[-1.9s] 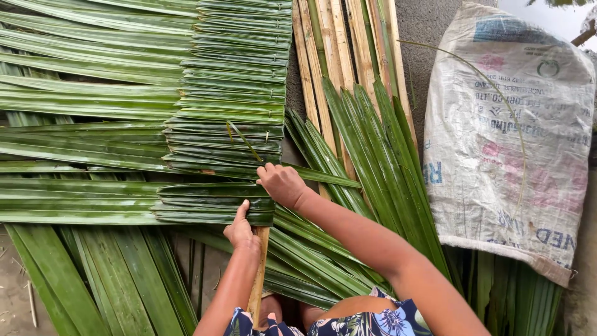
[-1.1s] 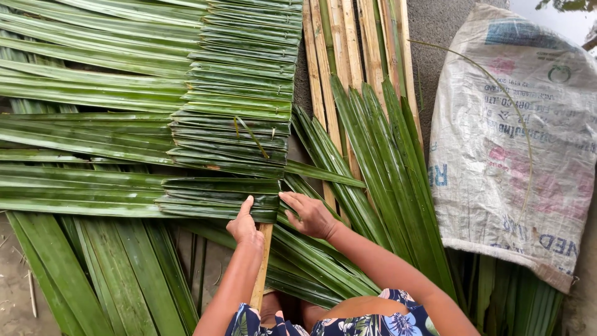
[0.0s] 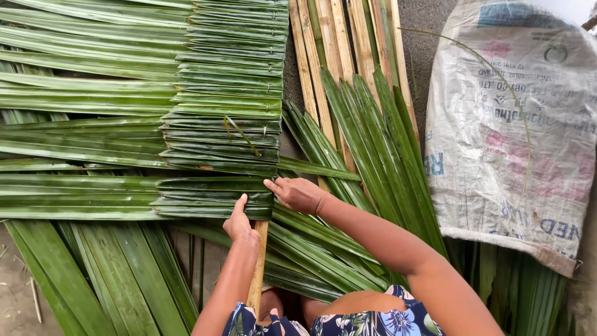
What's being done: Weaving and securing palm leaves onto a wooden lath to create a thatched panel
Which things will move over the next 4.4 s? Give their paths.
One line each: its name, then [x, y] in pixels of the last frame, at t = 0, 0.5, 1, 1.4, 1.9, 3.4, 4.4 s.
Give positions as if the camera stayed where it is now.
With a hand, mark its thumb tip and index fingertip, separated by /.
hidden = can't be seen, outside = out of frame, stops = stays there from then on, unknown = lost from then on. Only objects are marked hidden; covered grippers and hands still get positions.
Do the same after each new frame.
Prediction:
left hand: [250, 189]/[238, 212] [250, 188]/[243, 208] [243, 181]/[240, 201] [230, 186]/[222, 204] [232, 189]/[222, 210] [243, 186]/[237, 211] [242, 186]/[238, 209]
right hand: [277, 194]/[265, 179] [277, 196]/[267, 179] [276, 189]/[268, 177] [264, 179]/[261, 171] [244, 179]/[242, 172] [272, 186]/[267, 194] [268, 172]/[272, 187]

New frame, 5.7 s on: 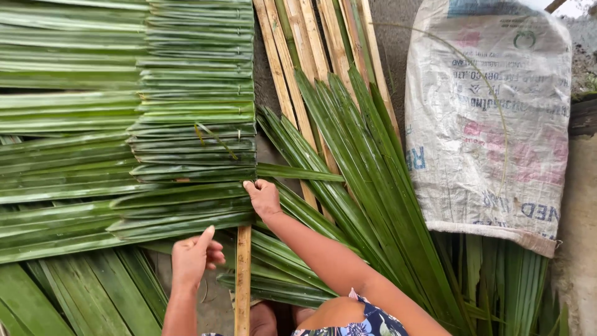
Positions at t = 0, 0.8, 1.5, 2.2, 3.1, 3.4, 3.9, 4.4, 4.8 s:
left hand: [214, 225]/[223, 248] [219, 219]/[235, 192] [217, 218]/[235, 189] [214, 212]/[233, 183] [213, 213]/[231, 186] [213, 214]/[231, 187] [211, 214]/[230, 186] [210, 211]/[229, 187] [212, 206]/[228, 187]
right hand: [246, 182]/[260, 194] [246, 183]/[245, 189] [248, 208]/[249, 193] [246, 201]/[241, 197] [236, 183]/[233, 180] [231, 185]/[233, 181] [228, 187]/[230, 182] [252, 191]/[255, 190] [262, 198]/[267, 200]

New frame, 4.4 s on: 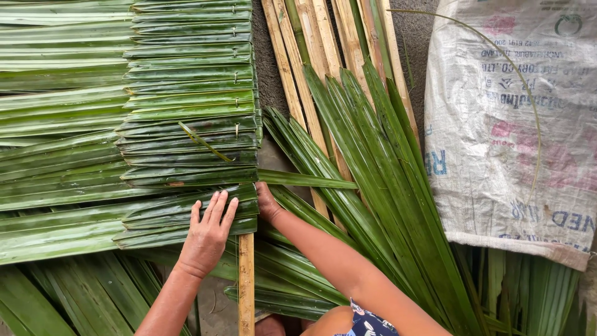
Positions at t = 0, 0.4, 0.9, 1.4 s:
right hand: [262, 199]/[265, 198] [273, 206]/[278, 208] [233, 185]/[241, 188] [247, 188]/[253, 187]

